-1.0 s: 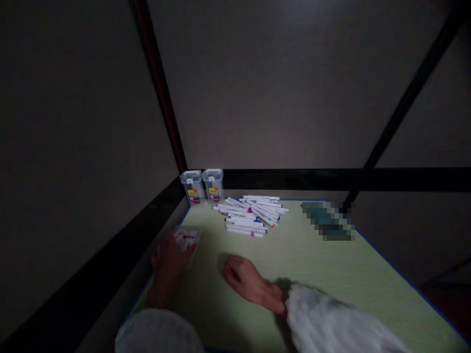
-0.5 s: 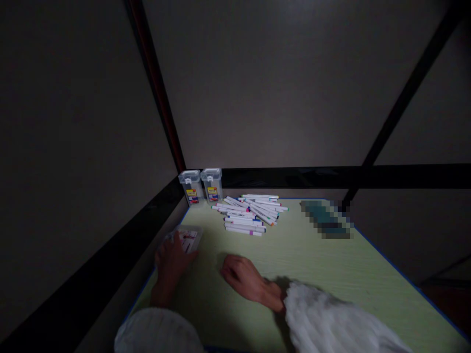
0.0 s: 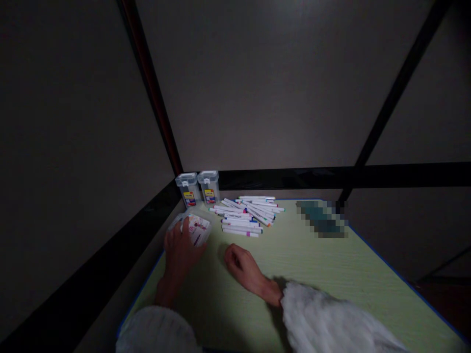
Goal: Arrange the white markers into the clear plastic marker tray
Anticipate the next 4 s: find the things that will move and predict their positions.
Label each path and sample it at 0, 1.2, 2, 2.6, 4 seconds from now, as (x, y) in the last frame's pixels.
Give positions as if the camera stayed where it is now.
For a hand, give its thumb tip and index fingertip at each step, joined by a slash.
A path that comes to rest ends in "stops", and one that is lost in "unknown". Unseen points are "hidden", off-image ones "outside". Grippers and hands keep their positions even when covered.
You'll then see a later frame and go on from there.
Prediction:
right hand: (228, 259)/(228, 262) (269, 224)/(269, 218) (274, 221)/(272, 219) (275, 222)/(275, 216) unknown

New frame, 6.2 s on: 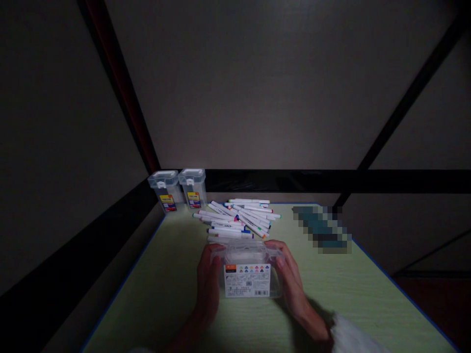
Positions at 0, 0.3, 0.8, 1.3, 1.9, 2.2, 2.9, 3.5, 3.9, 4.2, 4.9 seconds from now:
left hand: (218, 253)/(222, 252) (220, 256)/(223, 256) (220, 259)/(224, 258) (225, 264)/(225, 260) (224, 262)/(226, 260) (223, 262)/(225, 260) (224, 257)/(226, 263) (228, 257)/(231, 262) (225, 255)/(224, 258) (227, 249)/(233, 257) (213, 240)/(227, 241)
right hand: (276, 257)/(266, 248) (276, 256)/(266, 256) (278, 257)/(270, 261) (281, 252)/(274, 263) (280, 253)/(272, 263) (281, 254)/(273, 264) (280, 255)/(270, 262) (282, 255)/(273, 259) (282, 258)/(272, 261) (283, 257)/(270, 257) (274, 260)/(267, 243)

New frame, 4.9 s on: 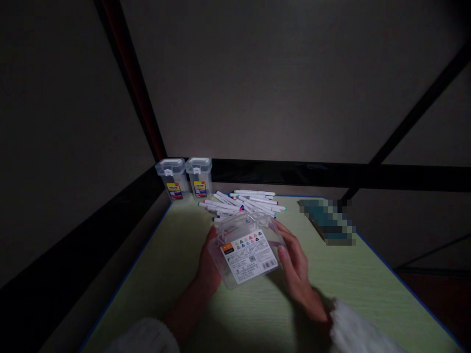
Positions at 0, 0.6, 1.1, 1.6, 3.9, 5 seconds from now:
clear plastic marker case: (247, 251) (241, 252) (247, 261) (246, 256) (260, 233) (254, 247)
left hand: (219, 227)/(233, 229) (209, 228)/(225, 226) (201, 229)/(213, 225) (198, 231)/(209, 225) (216, 225)/(232, 223) (221, 236)/(222, 227)
right hand: (280, 248)/(274, 232) (282, 248)/(270, 238) (289, 233)/(272, 232) (289, 241)/(264, 226) (285, 243)/(285, 222) (307, 228)/(301, 218)

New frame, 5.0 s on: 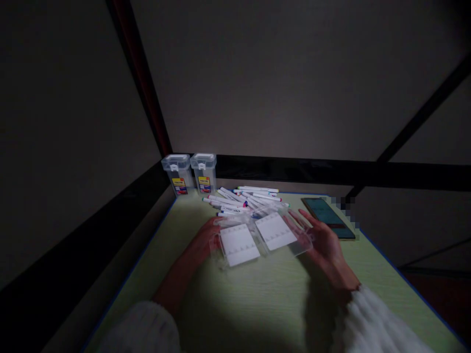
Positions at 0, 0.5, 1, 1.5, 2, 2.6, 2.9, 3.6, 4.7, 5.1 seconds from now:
clear plastic marker case: (257, 238) (254, 250) (251, 260) (253, 268) (255, 267) stops
left hand: (225, 228)/(226, 219) (223, 227)/(225, 223) (223, 231)/(224, 227) (223, 232)/(224, 236) stops
right hand: (310, 220)/(304, 211) (295, 228)/(294, 223) (291, 237)/(289, 232) (286, 237)/(288, 237) (287, 237)/(288, 239) (289, 237)/(286, 234) (289, 237)/(286, 237) stops

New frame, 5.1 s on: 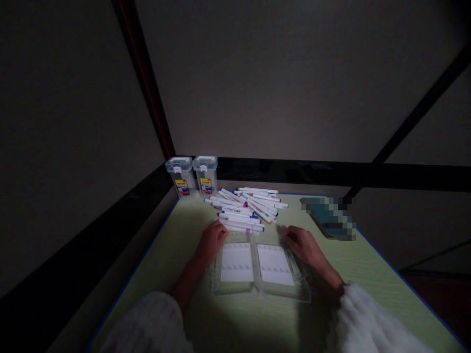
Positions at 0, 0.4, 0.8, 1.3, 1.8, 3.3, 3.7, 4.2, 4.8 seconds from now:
white marker with purple band: (239, 229) (239, 229) (239, 229) (239, 229) (239, 229) (241, 230) (241, 223) (237, 217) (251, 232)
left hand: (227, 233)/(226, 238) (227, 234)/(227, 238) (227, 237)/(226, 240) (213, 220)/(214, 217) (219, 229)/(221, 225) (224, 230)/(223, 229) (225, 228)/(222, 229) (224, 227)/(220, 230) (236, 247)/(234, 250)
right hand: (287, 237)/(284, 240) (289, 239)/(284, 241) (293, 241)/(286, 244) (292, 238)/(288, 240) (283, 237)/(280, 241) (277, 242)/(276, 246) (277, 243)/(274, 246) (277, 243)/(272, 245) (264, 255)/(253, 237)

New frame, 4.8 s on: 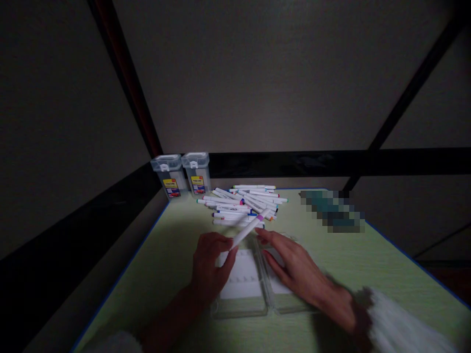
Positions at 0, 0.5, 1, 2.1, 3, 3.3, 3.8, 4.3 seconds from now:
white marker with purple band: (250, 227) (255, 239) (247, 245) (244, 252) (236, 261) (233, 265) (229, 269) (225, 271)
left hand: (234, 246)/(232, 250) (241, 262)/(246, 264) (250, 272)/(256, 274) (222, 234)/(224, 227) (228, 234)/(222, 232) (228, 236)/(225, 235) (228, 239)/(227, 239) (227, 240)/(227, 240)
right hand: (269, 254)/(254, 233) (261, 265)/(245, 240) (257, 272)/(239, 257) (259, 274)/(242, 261) (246, 299)/(239, 282) (240, 304)/(237, 297) (234, 310)/(226, 302) (227, 310)/(221, 306)

